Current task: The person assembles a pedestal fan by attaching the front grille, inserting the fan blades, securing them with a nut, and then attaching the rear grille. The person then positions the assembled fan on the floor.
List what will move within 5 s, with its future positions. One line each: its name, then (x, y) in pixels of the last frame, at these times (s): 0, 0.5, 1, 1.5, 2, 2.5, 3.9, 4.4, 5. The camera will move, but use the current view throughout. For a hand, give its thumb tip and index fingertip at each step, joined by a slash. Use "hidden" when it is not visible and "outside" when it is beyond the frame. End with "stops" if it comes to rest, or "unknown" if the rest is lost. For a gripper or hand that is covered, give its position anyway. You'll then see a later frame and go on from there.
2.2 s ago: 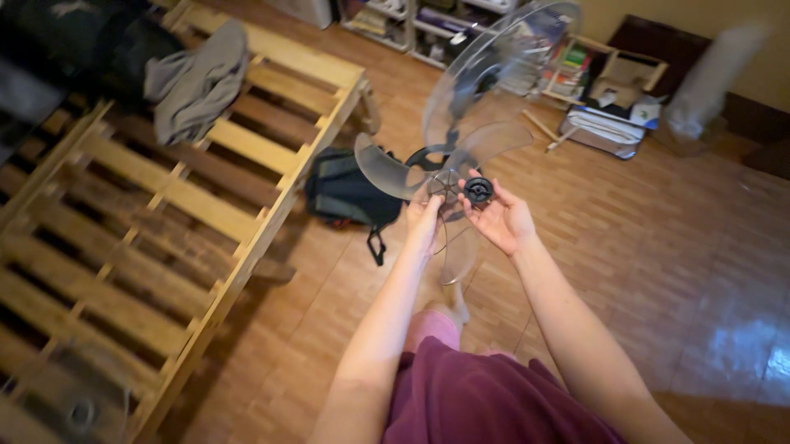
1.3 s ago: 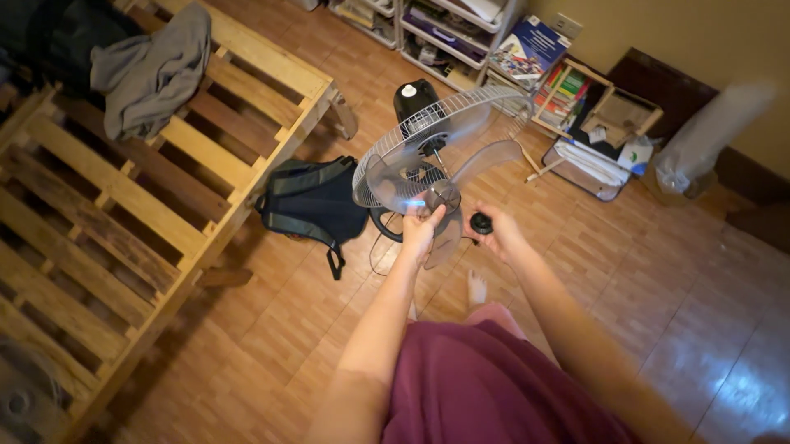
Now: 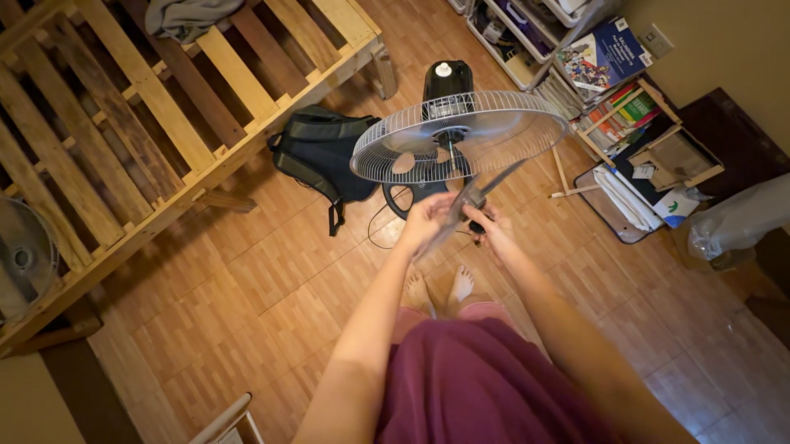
translucent three-blade fan rotor: (467, 201) (481, 202) (483, 201) (474, 208) (441, 214) (388, 227) (430, 232) (440, 219) (446, 195)
round black blade nut: (476, 226) (493, 219) (492, 218) (496, 219) (483, 224) (430, 243) (473, 235) (475, 221) (474, 203)
left hand: (451, 220)/(456, 194) (450, 181)/(450, 178) (450, 180)/(449, 178) (458, 219)/(468, 202) (428, 220)/(430, 213) (376, 242)/(383, 237) (423, 248)/(426, 236) (441, 236)/(440, 231) (434, 175)/(430, 169)
right hand: (470, 210)/(472, 203) (467, 222)/(490, 190) (462, 218)/(493, 186) (465, 223)/(488, 190) (450, 222)/(465, 199) (415, 231)/(412, 223) (446, 239)/(452, 230) (449, 225)/(460, 211) (460, 201)/(458, 184)

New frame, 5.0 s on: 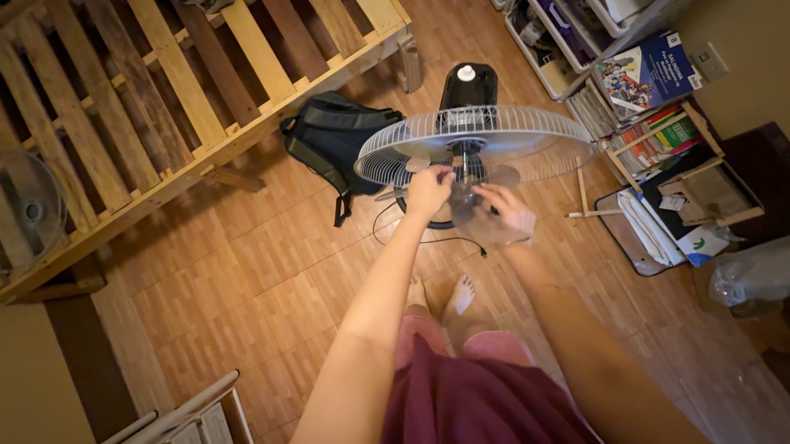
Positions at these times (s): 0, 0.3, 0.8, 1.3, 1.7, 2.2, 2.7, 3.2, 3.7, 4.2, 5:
translucent three-blade fan rotor: (463, 197) (464, 192) (462, 191) (460, 191) (458, 184) (462, 171) (464, 170) (448, 174) (452, 172) (456, 166) (478, 177)
round black blade nut: (492, 210) (492, 205) (495, 202) (489, 198) (485, 195) (483, 187) (486, 187) (484, 188) (497, 188) (476, 197) (513, 203)
left hand: (454, 174)/(450, 168) (466, 171)/(460, 169) (467, 173)/(458, 168) (461, 174)/(454, 172) (464, 160)/(453, 162) (462, 163)/(451, 167) (460, 161)/(451, 169) (442, 197)/(443, 165) (445, 191)/(442, 163) (447, 185)/(433, 177) (457, 193)/(458, 169)
right hand: (477, 206)/(479, 188) (475, 202)/(476, 184) (474, 201)/(475, 182) (466, 200)/(474, 180) (459, 197)/(466, 171) (462, 185)/(478, 170) (461, 187)/(474, 159) (460, 187)/(468, 163) (476, 181)/(481, 171) (495, 192)/(470, 176) (522, 210)/(510, 194)

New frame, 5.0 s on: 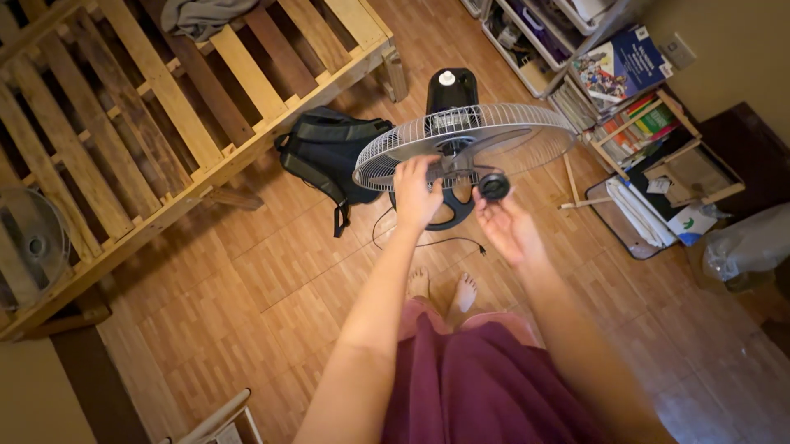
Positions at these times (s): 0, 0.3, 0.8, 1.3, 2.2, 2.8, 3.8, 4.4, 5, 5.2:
round black blade nut: (494, 186) (473, 205) (478, 196) (463, 196) (465, 188) (464, 189) (463, 185) (468, 184) stops
left hand: (439, 182)/(437, 159) (447, 178)/(452, 155) (451, 189)/(459, 159) (449, 190)/(461, 163) (452, 184)/(462, 157) (448, 194)/(462, 154) (441, 180)/(462, 156) (449, 180)/(449, 157) stops
right hand: (503, 192)/(491, 178) (481, 210)/(477, 191) (482, 206)/(489, 192) (453, 203)/(475, 191) (455, 196)/(479, 185) (469, 190)/(472, 190) (469, 208)/(474, 188) (473, 215)/(481, 186) (485, 194)/(490, 182) (481, 181)/(466, 185)

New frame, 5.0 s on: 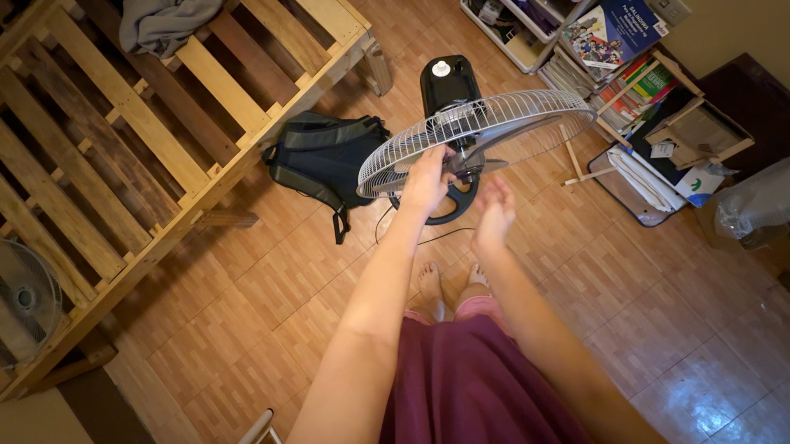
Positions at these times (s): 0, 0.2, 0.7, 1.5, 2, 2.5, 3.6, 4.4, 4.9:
left hand: (453, 176)/(450, 154) (450, 173)/(451, 152) (436, 171)/(443, 156) (430, 174)/(440, 160) (430, 173)/(440, 160) (431, 173)/(440, 161) (431, 176)/(441, 163) (412, 193)/(411, 179) (242, 327)/(252, 292)
right hand: (489, 189)/(492, 176) (483, 175)/(467, 181) (484, 179)/(470, 185) (475, 191)/(484, 180) (472, 192)/(480, 181) (480, 188)/(481, 179) (467, 180)/(471, 186) (448, 192)/(431, 193) (323, 244)/(303, 258)

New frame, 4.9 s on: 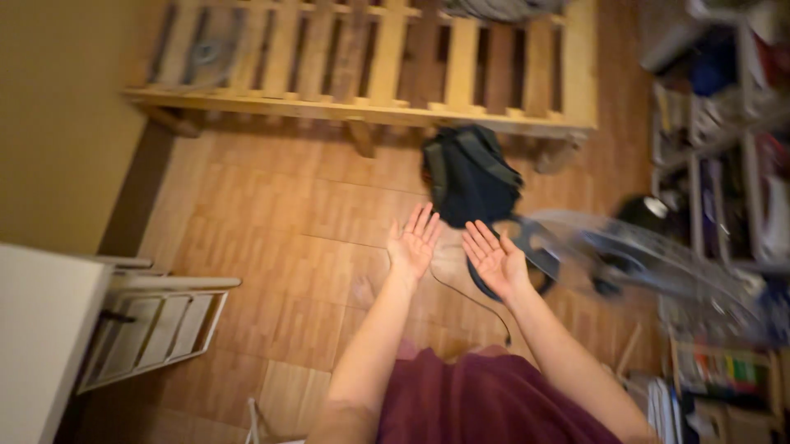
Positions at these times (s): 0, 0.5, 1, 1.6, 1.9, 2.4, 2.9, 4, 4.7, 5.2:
round wire front grille with logo: (207, 53) (207, 53) (207, 53) (207, 53) (207, 53) (174, 64) (162, 43) (165, 3) (331, 212) (417, 376)
left hand: (395, 217)/(422, 204) (196, 170)/(222, 154) (154, 94)/(170, 92) (124, 59)/(128, 48) (123, 76)/(129, 66) (123, 81)/(99, 64) (102, 58)/(105, 55) outside (296, 136)/(321, 133) (397, 276)/(420, 280)
right hand: (507, 229)/(477, 222) (305, 145)/(287, 147) (217, 67)/(209, 71) (188, 50)/(190, 52) (206, 72)/(209, 71) (239, 84)/(255, 75) (224, 44)/(231, 46) (250, 30)/(249, 33) (341, 325)/(351, 307) outside

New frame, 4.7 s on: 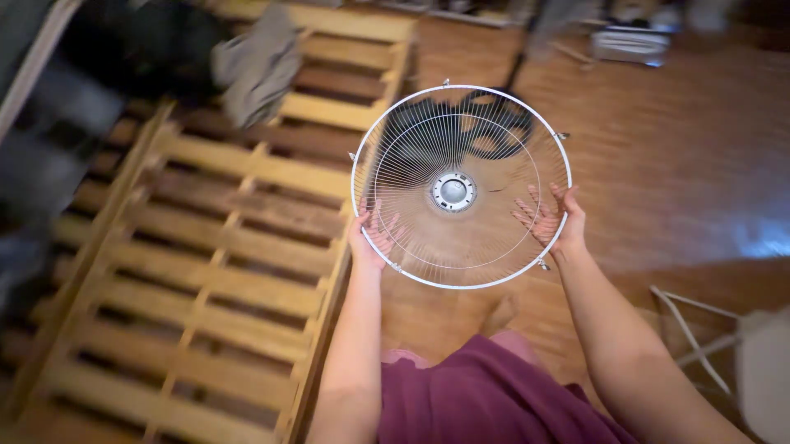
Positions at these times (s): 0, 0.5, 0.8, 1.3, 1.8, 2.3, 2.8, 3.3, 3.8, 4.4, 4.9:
round wire front grille with logo: (453, 191) (638, 130) (702, 83) (742, 27) (724, 34) (692, 32) (698, 31) (708, 13) outside outside outside
left hand: (365, 215)/(364, 197) (521, 149)/(524, 138) (580, 107)/(582, 96) (620, 62)/(608, 63) (611, 66)/(599, 70) (580, 62)/(576, 80) (597, 70)/(597, 79) (590, 55)/(586, 63) (578, 37)/(571, 40) (570, 24)/(556, 31) (552, 41)/(540, 47)
right hand: (576, 186)/(552, 188) (784, 150)/(743, 150) outside outside outside outside outside outside outside outside outside

